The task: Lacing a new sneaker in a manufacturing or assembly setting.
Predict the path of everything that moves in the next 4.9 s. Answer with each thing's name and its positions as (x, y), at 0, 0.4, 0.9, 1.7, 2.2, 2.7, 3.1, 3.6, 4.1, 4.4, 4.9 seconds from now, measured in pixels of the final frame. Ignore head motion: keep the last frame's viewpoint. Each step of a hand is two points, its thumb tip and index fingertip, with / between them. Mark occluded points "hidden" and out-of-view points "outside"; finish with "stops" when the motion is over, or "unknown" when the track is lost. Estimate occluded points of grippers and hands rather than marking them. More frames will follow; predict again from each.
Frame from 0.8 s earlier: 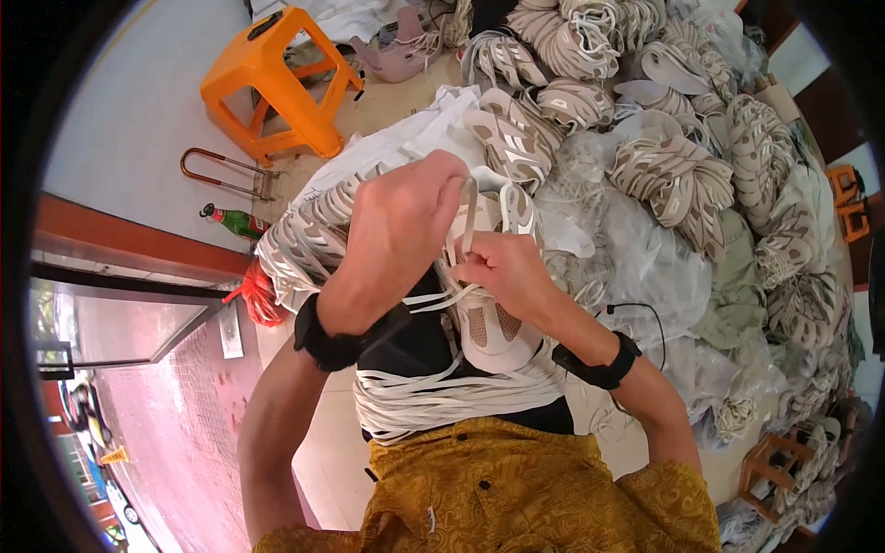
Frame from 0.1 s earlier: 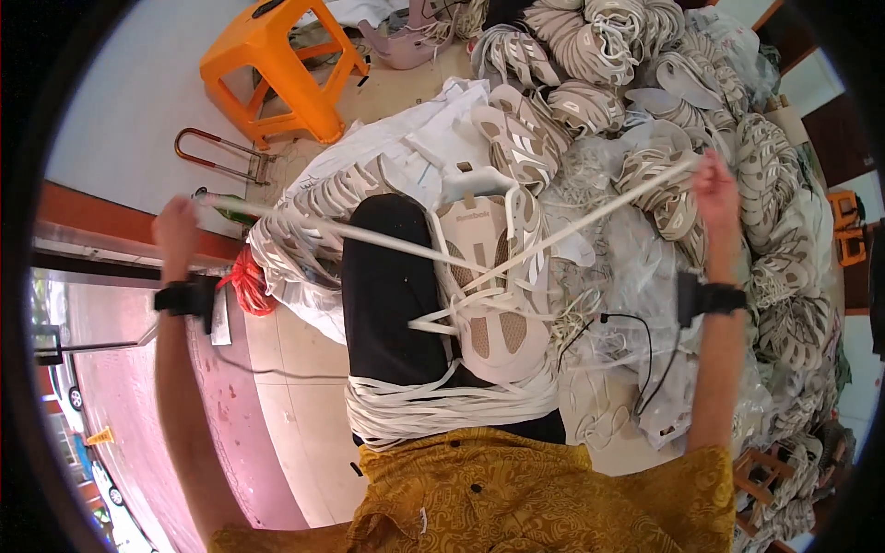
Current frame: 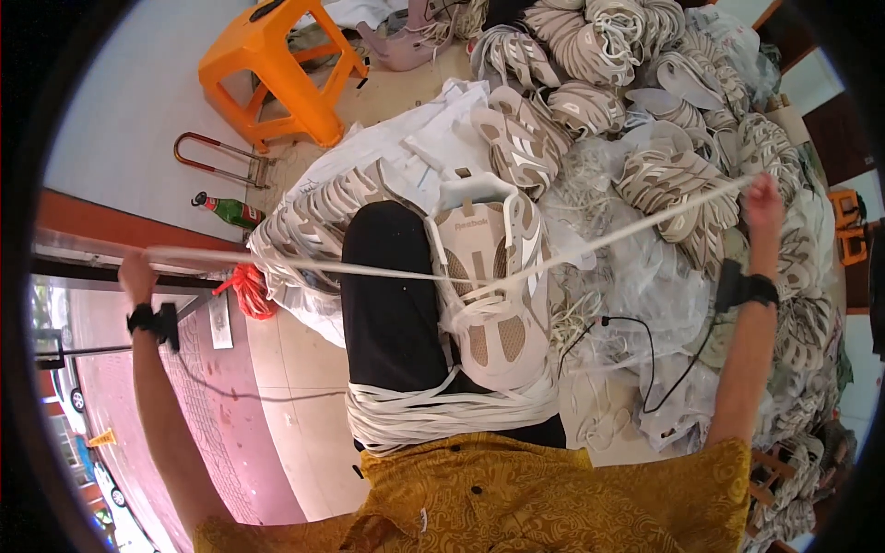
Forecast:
left hand: (145, 258)/(140, 259) (267, 227)/(267, 207) (454, 307)/(457, 300) (450, 310)/(452, 303) (455, 296)/(459, 289) (462, 291)/(454, 288) (457, 295)/(452, 293) (447, 297)/(442, 293) (453, 297)/(454, 292) (434, 279)/(437, 256) (385, 258)/(375, 258)
right hand: (770, 177)/(765, 172) (671, 191)/(668, 180) (501, 284)/(496, 278) (521, 316)/(519, 305) (499, 313)/(504, 299) (502, 291)/(498, 282) (516, 296)/(502, 290) (517, 293)/(508, 286) (520, 282)/(515, 273) (527, 270)/(525, 259) (503, 267)/(495, 260)

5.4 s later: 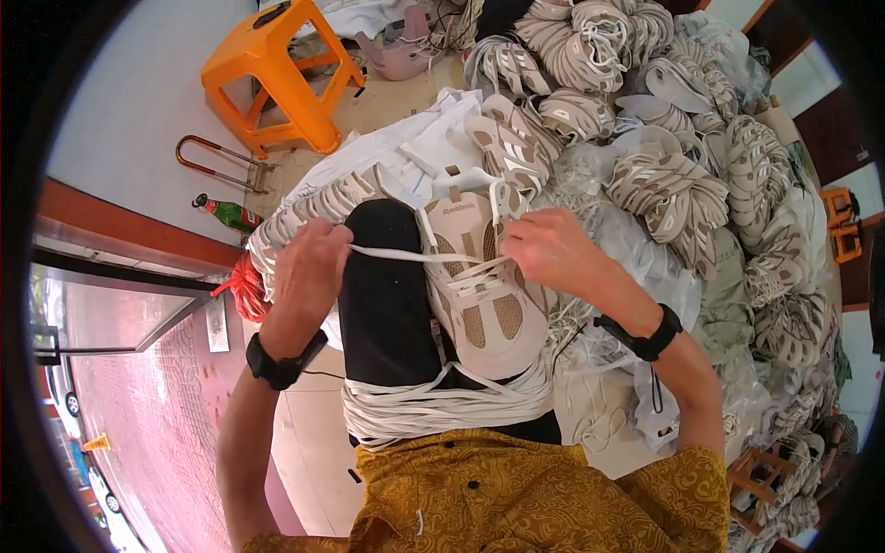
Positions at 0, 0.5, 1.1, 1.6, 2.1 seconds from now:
left hand: (335, 251)/(335, 245) (450, 282)/(448, 276) (416, 263)/(430, 231) (407, 256)/(416, 246) (372, 266)/(377, 260)
right hand: (517, 254)/(523, 253) (490, 272)/(472, 260) (492, 272)/(484, 260) (491, 277)/(482, 265) (515, 268)/(509, 259)

